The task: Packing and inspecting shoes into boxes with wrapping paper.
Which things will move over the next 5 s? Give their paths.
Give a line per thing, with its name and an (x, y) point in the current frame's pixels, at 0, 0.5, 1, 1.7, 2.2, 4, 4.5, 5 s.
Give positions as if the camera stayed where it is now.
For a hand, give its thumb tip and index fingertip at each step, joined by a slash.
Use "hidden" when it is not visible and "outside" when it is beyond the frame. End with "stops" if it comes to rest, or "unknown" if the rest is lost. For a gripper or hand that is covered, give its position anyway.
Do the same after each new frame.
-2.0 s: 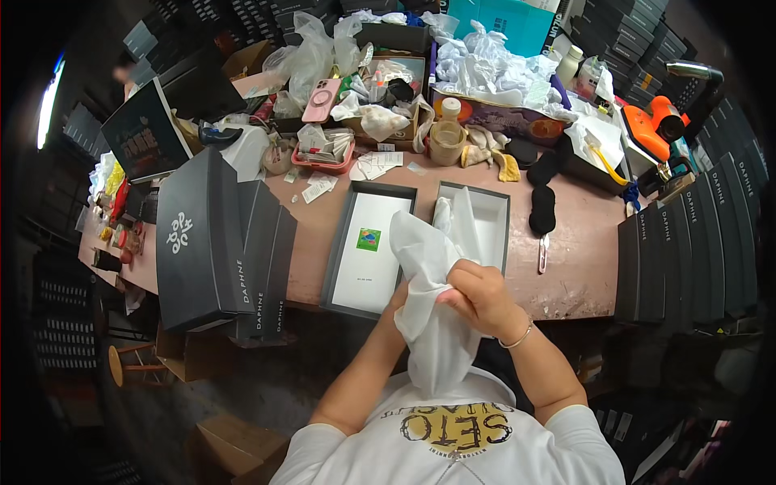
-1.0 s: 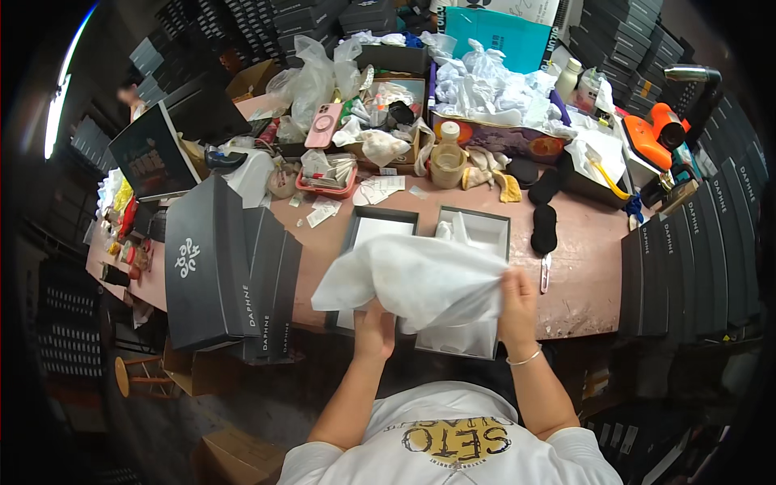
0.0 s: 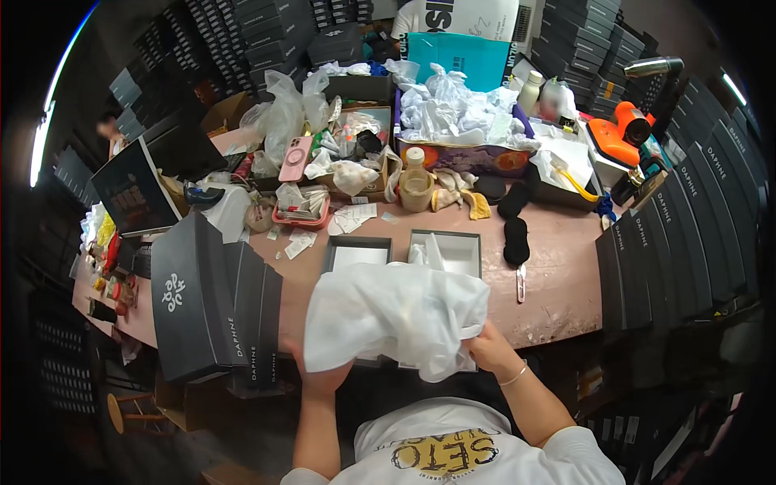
black pointed slingback shoe with gold heel: hidden (479, 286) (434, 334) (378, 323) (379, 327) (387, 349) (382, 346) (400, 352)
white fabric shoe bag: (394, 315) (319, 293) (358, 267) stops
crumpled white paper wad: hidden (472, 289) (441, 339) (463, 273) (459, 272) (459, 272) (459, 272) (469, 267)
left hand: (314, 336)/(340, 300) (162, 291)/(185, 283) (430, 349)/(435, 307) (339, 331)/(391, 331) (340, 333)/(376, 320) (361, 325)/(370, 309) (358, 325)/(379, 308) (394, 354)/(407, 345)
right hand: (447, 336)/(438, 319) (503, 293)/(496, 284) (457, 307)/(459, 289) (460, 282)/(464, 260) (358, 337)/(373, 328) (372, 348)/(396, 347) (377, 372)/(383, 341) (464, 275)/(468, 272)

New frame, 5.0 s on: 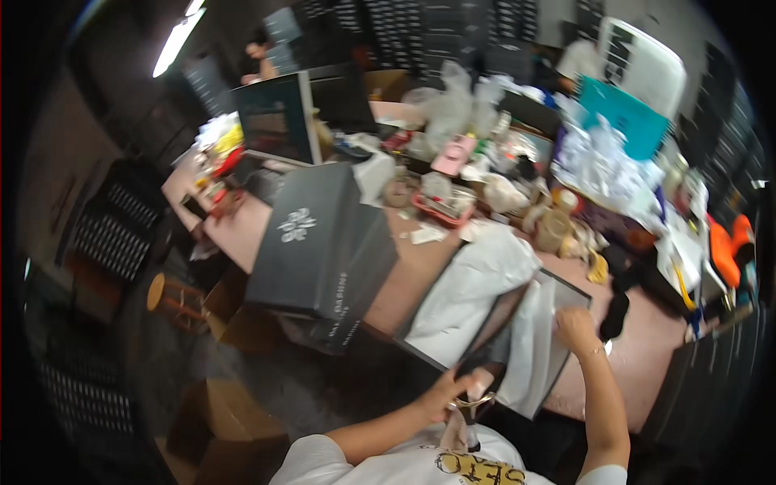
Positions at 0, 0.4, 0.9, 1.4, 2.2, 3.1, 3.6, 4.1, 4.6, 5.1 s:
black pointed slingback shoe with gold heel: (483, 373) (467, 363) (491, 350) (485, 352) (505, 281) stops
white fabric shoe bag: (523, 346) (523, 346) (523, 346) (523, 346) (545, 320) (472, 312) (478, 349) (481, 414) (505, 353) (547, 335)
crumpled white paper wad: (563, 320) (570, 335) (481, 358) (477, 354) hidden hidden hidden hidden hidden hidden
white divider paper sheet: (541, 346) (541, 346) (541, 346) (541, 346) (541, 346) (541, 346) (574, 343) (573, 336) stops
left hand: (471, 373)/(482, 369) (469, 383)/(471, 367) (469, 386)/(471, 347) (461, 391)/(465, 354) (493, 381)/(468, 310) (430, 328)/(454, 321) (421, 329)/(452, 335) (417, 335)/(428, 360) (430, 315)/(444, 305) (470, 270)/(507, 269)
right hand: (555, 325)/(559, 324) (562, 345)/(566, 322) (481, 373)/(491, 351) (476, 362)/(493, 334) (522, 360)/(538, 335) (495, 359)/(507, 338) (550, 362)/(553, 342) (532, 430)/(510, 401) (585, 380)/(569, 360) (627, 355)/(601, 326)

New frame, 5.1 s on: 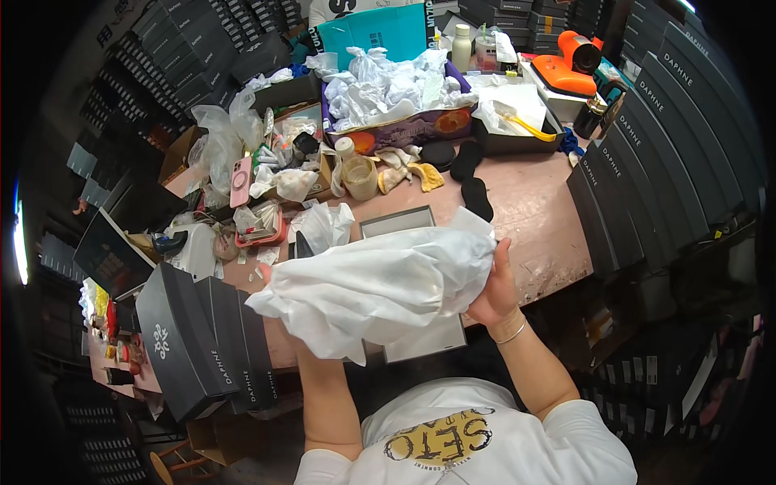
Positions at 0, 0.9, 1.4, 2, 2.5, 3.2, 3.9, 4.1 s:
black pointed slingback shoe with gold heel: hidden (517, 219) (388, 298) (355, 308) (359, 313) (365, 308) (342, 295) (337, 303)
white fabric shoe bag: (376, 287) (388, 285) (390, 275) stops
crumpled white paper wad: hidden (527, 220) (387, 292) (399, 224) (397, 240) stops
left hand: (264, 284)/(305, 255) (421, 311)/(403, 304) (399, 307)/(406, 290) (322, 305)/(371, 303) (333, 316)/(363, 302) (356, 325)/(347, 301) (322, 302)/(345, 292) (323, 301)/(346, 290)
right hand: (499, 237)/(450, 230) (587, 219)/(561, 211) (391, 259)/(397, 246) (411, 251)/(414, 251) (373, 327)/(368, 307) (379, 315)/(383, 315) (339, 320)/(348, 302) (326, 297)/(341, 300)

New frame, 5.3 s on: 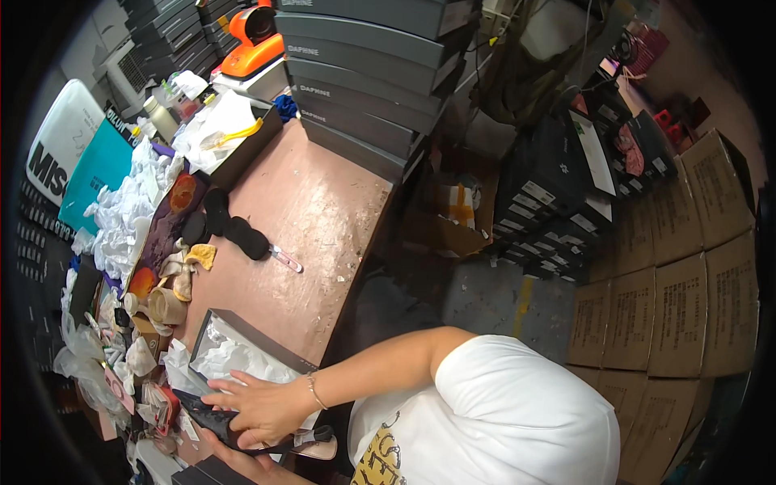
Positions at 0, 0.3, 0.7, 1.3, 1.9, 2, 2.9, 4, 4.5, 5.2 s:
black pointed slingback shoe with gold heel: (236, 430) (233, 425) (238, 427) (237, 422) (240, 426) (241, 426) (243, 428) (266, 409) stops
right hand: (251, 448)/(252, 431) (235, 446)/(250, 426) (234, 434)/(261, 420) (240, 446)/(250, 429) (250, 454)/(262, 434) (241, 448)/(266, 434) (264, 452)/(265, 434) (253, 379)/(246, 377) (268, 421)/(255, 409) (263, 437)/(264, 416)

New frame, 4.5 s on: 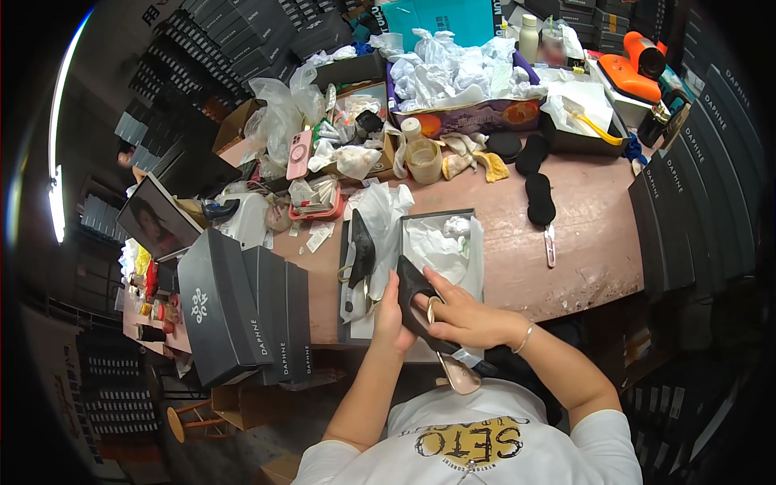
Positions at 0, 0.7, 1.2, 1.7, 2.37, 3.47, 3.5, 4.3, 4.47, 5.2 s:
black pointed slingback shoe with gold heel: (426, 318) (414, 313) (397, 316) (397, 310) (412, 301) (417, 343) (416, 343) (404, 340) (419, 338) (436, 327)
crumpled white paper wad: (456, 227) (456, 227) (457, 230) (443, 216) (409, 304) hidden hidden hidden hidden hidden
left hand: (386, 271)/(412, 268) (393, 307)/(412, 300) (383, 326)/(411, 311) (385, 331)/(402, 295) (414, 332)/(397, 287) (322, 326)/(348, 306) (329, 332)/(356, 309) (345, 314)/(371, 299) (364, 311)/(370, 283) (379, 311)/(377, 299)
right hand: (430, 328)/(420, 304) (396, 326)/(409, 312) (456, 221)/(450, 213) (455, 233)/(453, 221) (424, 311)/(418, 302) (449, 332)/(432, 316) (449, 333)/(431, 317) (442, 335)/(430, 324) (434, 340)/(430, 344) (489, 352)/(462, 326)

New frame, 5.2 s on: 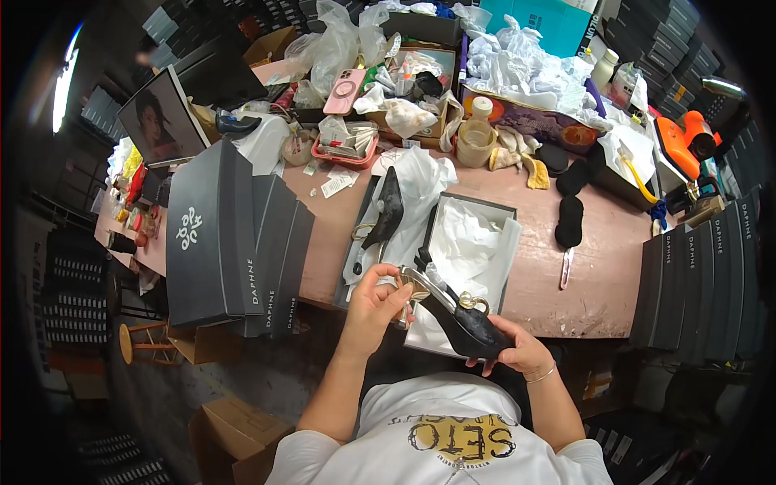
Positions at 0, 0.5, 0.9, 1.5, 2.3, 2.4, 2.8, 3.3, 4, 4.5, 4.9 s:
black pointed slingback shoe with gold heel: (384, 218) (384, 218) (384, 218) (384, 218) (384, 218) (384, 218) (384, 218) (384, 218) (374, 199) (427, 249) (433, 247)
black pointed slingback shoe with gold heel: (456, 318) (464, 311) (460, 315) (455, 324) (458, 322) (458, 322) (457, 323) (447, 323) (465, 280) stops
left hand: (404, 287)/(400, 271) (437, 298)/(419, 266) (439, 295)/(417, 271) (393, 259)/(410, 264) (401, 275)/(415, 260) (406, 276)/(415, 260) (438, 296)/(415, 259) (374, 273)/(410, 257) (369, 232)/(370, 227) (406, 274)/(419, 267) (408, 286)/(422, 275)
right hand: (502, 356)/(474, 321) (508, 323)/(469, 332) (504, 329)/(461, 343) (500, 348)/(455, 358) (507, 332)/(466, 362) (508, 334)/(465, 359) (507, 336)/(461, 356) (471, 374)/(469, 335) (468, 335)/(471, 308) (412, 346)/(428, 279) (415, 347)/(412, 310)

